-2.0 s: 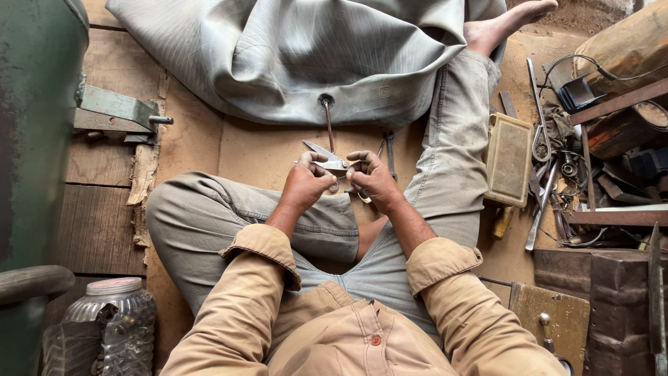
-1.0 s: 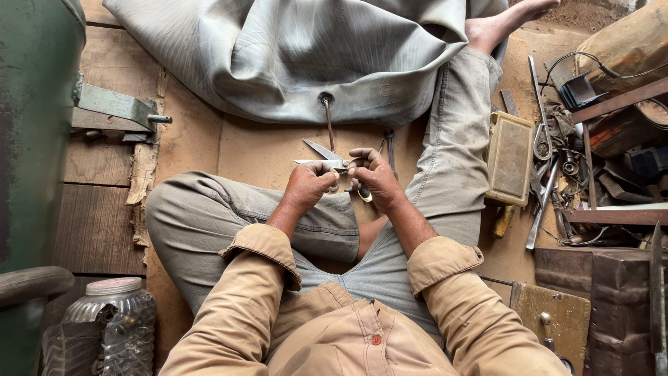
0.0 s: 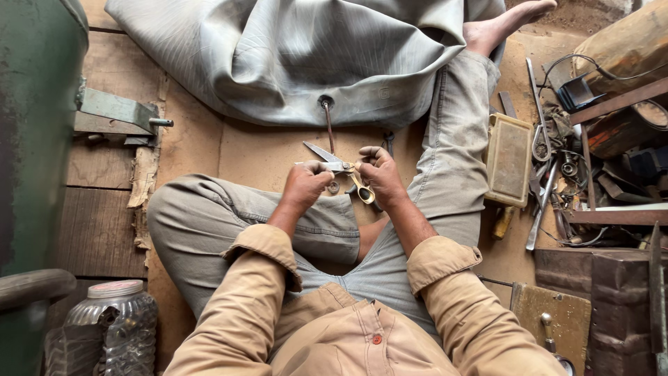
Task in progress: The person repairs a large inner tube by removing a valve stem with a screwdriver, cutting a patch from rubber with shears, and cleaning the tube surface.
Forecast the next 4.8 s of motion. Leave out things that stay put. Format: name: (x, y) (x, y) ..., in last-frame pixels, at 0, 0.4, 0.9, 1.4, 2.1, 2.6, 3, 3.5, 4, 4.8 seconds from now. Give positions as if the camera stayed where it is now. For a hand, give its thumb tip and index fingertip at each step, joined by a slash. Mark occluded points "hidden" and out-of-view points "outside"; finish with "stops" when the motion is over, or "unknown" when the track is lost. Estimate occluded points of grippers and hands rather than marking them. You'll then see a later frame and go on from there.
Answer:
brass-handled shears: (343, 167) (343, 169) (343, 166) (344, 166) (348, 167) (358, 168) (274, 142) (225, 146) stops
thin dark rubber strip: (351, 167) (350, 167) (350, 166) (349, 167) (371, 154) (388, 145) (390, 146) (382, 150) (351, 80) (348, 108)
left hand: (330, 175)/(331, 179) (330, 176)/(331, 178) (328, 175)/(329, 177) (328, 173)/(329, 176) (332, 173)/(330, 167) (351, 170)/(353, 168) (271, 141)/(274, 140) (316, 121)/(321, 109) (335, 115)/(336, 94) (333, 114)/(334, 92)
right hand: (355, 167)/(359, 154) (357, 166)/(362, 154) (356, 165)/(361, 152) (357, 164)/(362, 151) (378, 152)/(386, 140) (395, 146)/(404, 136) (397, 146)/(405, 136) (390, 151)/(395, 142) (359, 79)/(362, 70) (352, 106)/(358, 94)

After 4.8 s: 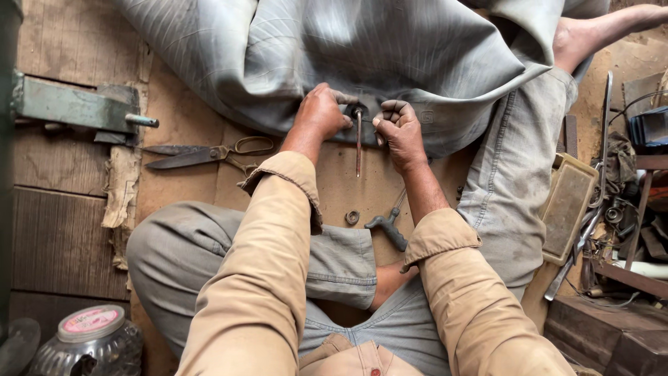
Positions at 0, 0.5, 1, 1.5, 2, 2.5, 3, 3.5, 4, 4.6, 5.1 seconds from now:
thin dark rubber strip: (369, 120) (359, 117) (359, 115) (358, 114) (359, 115) (361, 117) (363, 117) (362, 106) (360, 104) (358, 98) (355, 109)
left hand: (350, 126)/(356, 96) (347, 127)/(353, 100) (346, 122)/(353, 101) (347, 122)/(352, 101) (349, 122)/(352, 101) (349, 118)/(350, 102) (347, 111)/(349, 102) (349, 113)/(350, 101) (348, 113)/(343, 104) (352, 112)/(343, 100) (351, 113)/(346, 97)
right hand: (376, 120)/(385, 105) (364, 120)/(377, 106) (366, 118)/(380, 105) (366, 117)/(381, 105) (366, 118)/(381, 106) (368, 123)/(380, 108) (378, 120)/(387, 105) (377, 96)/(384, 83) (372, 90)/(378, 75) (363, 72)/(366, 63) (366, 118)/(376, 121)

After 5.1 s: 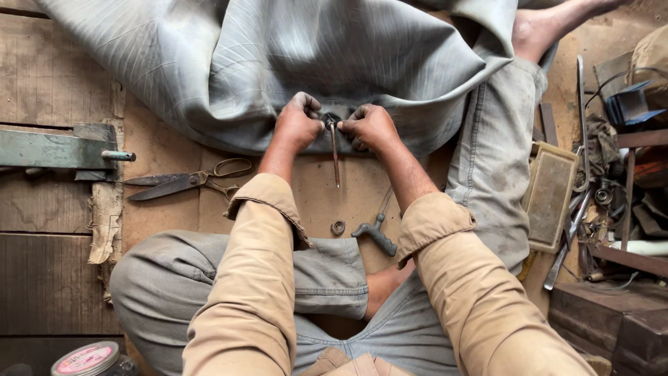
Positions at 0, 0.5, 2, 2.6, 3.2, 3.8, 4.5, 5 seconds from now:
grey T-handle awl: (375, 231) (375, 231) (375, 231) (375, 231) (375, 231) (408, 140) (389, 133) (387, 130)
left hand: (324, 123)/(317, 108) (335, 111)/(319, 116) (330, 100)/(323, 103) (322, 104)/(315, 108) stops
right hand: (339, 125)/(349, 126) (340, 126)/(349, 128) (336, 128)/(351, 126) (340, 119)/(352, 125) (380, 248)/(384, 217) (393, 146)/(401, 129) (378, 136)/(381, 131) (376, 135)/(379, 130)

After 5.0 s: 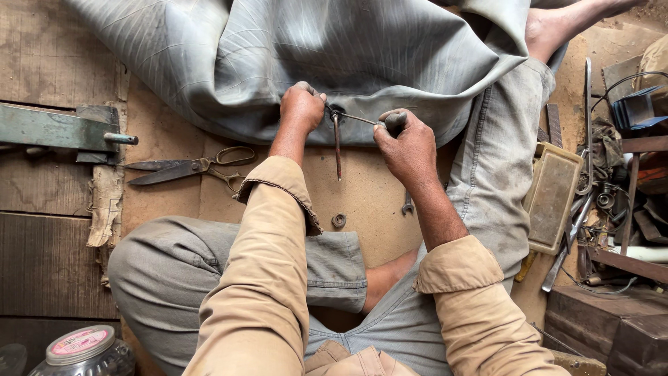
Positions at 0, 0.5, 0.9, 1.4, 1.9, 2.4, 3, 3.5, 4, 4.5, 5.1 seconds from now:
grey T-handle awl: (388, 124) (374, 108) (358, 93) (352, 97) (342, 103) (351, 113) (352, 113) (398, 190) (409, 165) stops
metal valve stem of inner tube: (337, 147) (337, 147) (337, 147) (337, 147) (337, 147) (337, 147) (337, 147) (337, 147) (345, 140) (351, 143) (350, 142)
left hand: (326, 97)/(318, 102) (323, 102)/(315, 107) (325, 115)/(319, 121) (326, 119)/(321, 119) (324, 120)/(323, 121) (326, 129)/(327, 128) (334, 129)/(331, 127) (331, 130)/(330, 131) (336, 129)/(331, 130) stops
right hand: (377, 127)/(381, 123) (373, 115)/(377, 110) (360, 103)/(368, 96) (359, 104)/(366, 94) (351, 110)/(359, 98) (357, 116)/(365, 111) (363, 118)/(366, 110) (399, 197)/(396, 186) (339, 154)/(345, 158) (350, 136)/(349, 142) (350, 134)/(349, 142)

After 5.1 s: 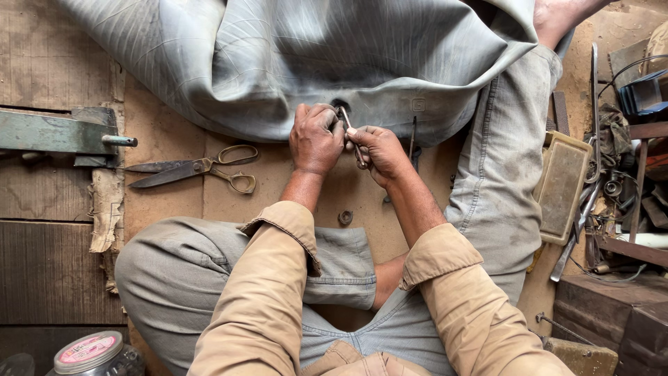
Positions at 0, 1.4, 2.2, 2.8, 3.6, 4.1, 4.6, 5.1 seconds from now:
left hand: (339, 122)/(335, 125) (351, 135)/(323, 101) (352, 136)/(324, 104) (355, 134)/(334, 98) (334, 122)/(323, 103) (336, 119)/(327, 109) (330, 119)/(320, 105) (341, 121)/(324, 107)
right hand: (352, 129)/(351, 137) (347, 119)/(352, 116) (351, 126)/(356, 126) (355, 112)/(358, 110) (352, 112)/(357, 106) (352, 108)/(354, 104) (342, 112)/(331, 106) (356, 107)/(357, 102)

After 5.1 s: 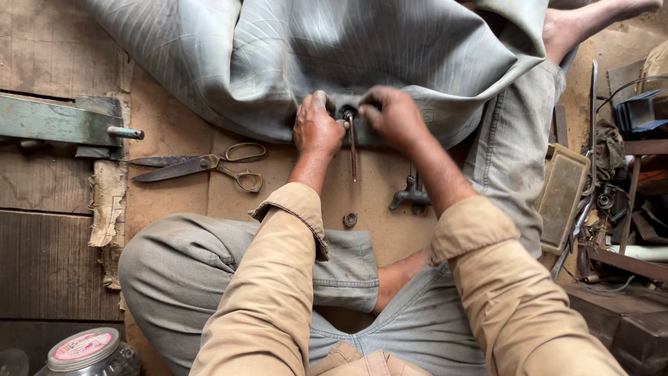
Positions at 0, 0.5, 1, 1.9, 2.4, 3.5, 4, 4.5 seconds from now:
grey T-handle awl: (409, 193) (409, 193) (409, 193) (408, 195) (407, 171) (368, 109) (364, 107) (345, 91)
left hand: (347, 122)/(331, 108) (343, 123)/(342, 113) (339, 112)/(339, 111) (334, 110)/(329, 112) (332, 110)/(327, 110) (330, 108)/(327, 109) (329, 110)/(326, 111) (337, 125)/(334, 130)
right hand: (363, 109)/(364, 104) (361, 124)/(361, 116) (353, 130)/(363, 130) (410, 199)/(407, 176) (399, 167)/(405, 143) (372, 98)/(387, 98) (371, 96)/(385, 99) (357, 82)/(373, 81)

